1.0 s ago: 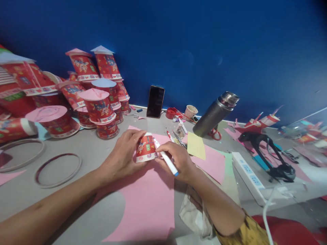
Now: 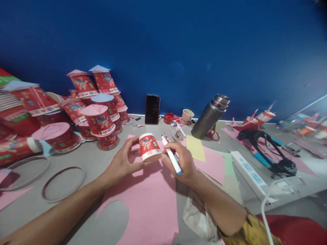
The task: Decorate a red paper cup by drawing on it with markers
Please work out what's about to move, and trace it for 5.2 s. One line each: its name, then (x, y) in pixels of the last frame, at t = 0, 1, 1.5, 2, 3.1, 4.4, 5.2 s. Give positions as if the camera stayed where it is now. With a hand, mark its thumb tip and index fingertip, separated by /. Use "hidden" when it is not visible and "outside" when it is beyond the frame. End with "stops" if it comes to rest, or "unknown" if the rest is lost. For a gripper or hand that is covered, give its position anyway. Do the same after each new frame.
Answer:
right hand: (164, 154)/(162, 149) (162, 156)/(163, 158) (161, 157)/(162, 160) (161, 158)/(161, 161) (161, 158)/(161, 161) (164, 155)/(165, 158) (163, 155)/(165, 159)

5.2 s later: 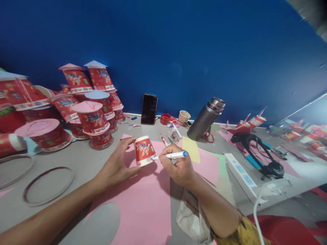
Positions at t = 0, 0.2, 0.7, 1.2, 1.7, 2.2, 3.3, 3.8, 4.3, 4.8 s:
red paper cup: (145, 151) (145, 151) (141, 149) (136, 151) (139, 152) stops
white marker with blue end: (171, 156) (172, 155) (171, 155) (165, 159) (160, 164) stops
right hand: (159, 156)/(160, 160) (161, 155)/(162, 159) (161, 154)/(161, 155) (157, 159)/(156, 159) (151, 164)/(149, 166) (150, 165)/(148, 167) (151, 164)/(150, 166) stops

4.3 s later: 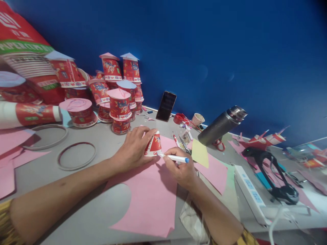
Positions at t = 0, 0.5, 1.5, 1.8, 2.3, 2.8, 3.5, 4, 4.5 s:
white marker with blue end: (174, 157) (174, 159) (172, 159) (174, 158) (173, 158) (174, 157) (175, 155) (175, 155) (179, 154)
right hand: (165, 156)/(164, 158) (165, 157)/(165, 159) (164, 157)/(162, 159) (165, 157)/(163, 158) (165, 157)/(163, 157) (165, 156)/(164, 157) (167, 154)/(166, 155) (167, 154)/(167, 155) (171, 153)/(170, 154)

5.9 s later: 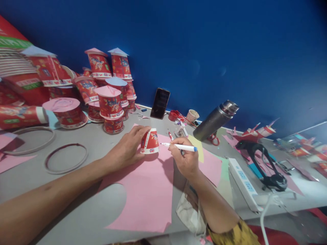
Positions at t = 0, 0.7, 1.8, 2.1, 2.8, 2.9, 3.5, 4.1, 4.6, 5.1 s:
white marker with blue end: (179, 146) (175, 147) (176, 148) (172, 153) stops
right hand: (170, 146)/(169, 147) (168, 146)/(167, 150) (167, 146)/(166, 147) (163, 152)/(160, 153) (160, 154)/(158, 155) stops

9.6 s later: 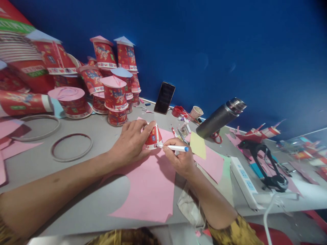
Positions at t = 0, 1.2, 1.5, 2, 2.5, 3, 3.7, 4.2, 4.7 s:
red paper cup: (154, 137) (153, 136) (154, 136) (158, 135) (155, 131) (151, 129) stops
white marker with blue end: (173, 148) (171, 147) (168, 150) (179, 143) (180, 141) (180, 130) (177, 137) (173, 141) (173, 140)
left hand: (157, 147)/(156, 124) (148, 145)/(155, 121) (150, 145)/(154, 120) (155, 146)/(152, 118) (149, 140)/(150, 119) (147, 136)/(149, 116) (151, 140)/(153, 119) (153, 141)/(153, 120) (154, 141)/(154, 120)
right hand: (164, 146)/(162, 149) (164, 147)/(163, 141) (164, 148)/(159, 144) (172, 143)/(173, 137) (173, 139)/(173, 134) (185, 120)/(184, 128) (167, 135)/(167, 138) (163, 139)/(163, 141) (163, 138)/(163, 140)

